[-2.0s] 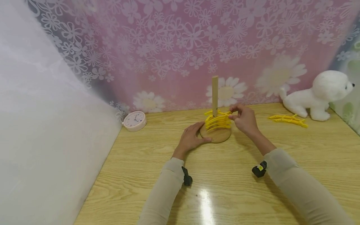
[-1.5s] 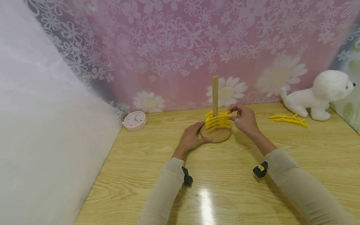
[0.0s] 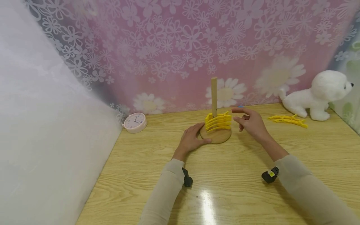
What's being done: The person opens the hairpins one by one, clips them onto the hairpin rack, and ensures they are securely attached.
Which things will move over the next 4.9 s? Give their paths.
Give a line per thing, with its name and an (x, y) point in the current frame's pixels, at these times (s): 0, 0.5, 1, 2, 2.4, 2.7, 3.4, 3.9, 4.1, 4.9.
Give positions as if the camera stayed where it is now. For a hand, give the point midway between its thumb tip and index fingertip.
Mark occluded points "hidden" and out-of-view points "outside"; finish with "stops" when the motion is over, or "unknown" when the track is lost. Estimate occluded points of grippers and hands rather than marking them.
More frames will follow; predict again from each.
yellow hair clip: (291, 122) (291, 122) (291, 122) (290, 121) (289, 123) (290, 123) (277, 114) (254, 112) (248, 111) (222, 112)
right hand: (236, 114) (266, 118) (287, 121) (301, 122) (301, 127) (302, 125) (290, 116) (269, 114) (262, 113) (235, 110)

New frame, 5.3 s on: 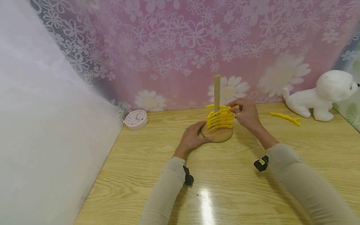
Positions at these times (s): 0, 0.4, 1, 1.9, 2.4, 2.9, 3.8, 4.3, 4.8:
right hand: (233, 108) (231, 108) (230, 109) (229, 110) (234, 108) (256, 110) (290, 114) (296, 119) (297, 120)

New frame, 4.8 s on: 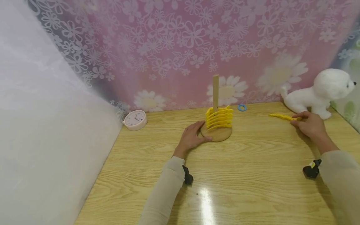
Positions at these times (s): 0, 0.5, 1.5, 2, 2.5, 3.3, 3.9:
yellow hair clip: (285, 117) (284, 116) (249, 105) (230, 106) (222, 104) (218, 106) hidden
right hand: (295, 119) (296, 117) (261, 106) (245, 104) (234, 102) (228, 105) unknown

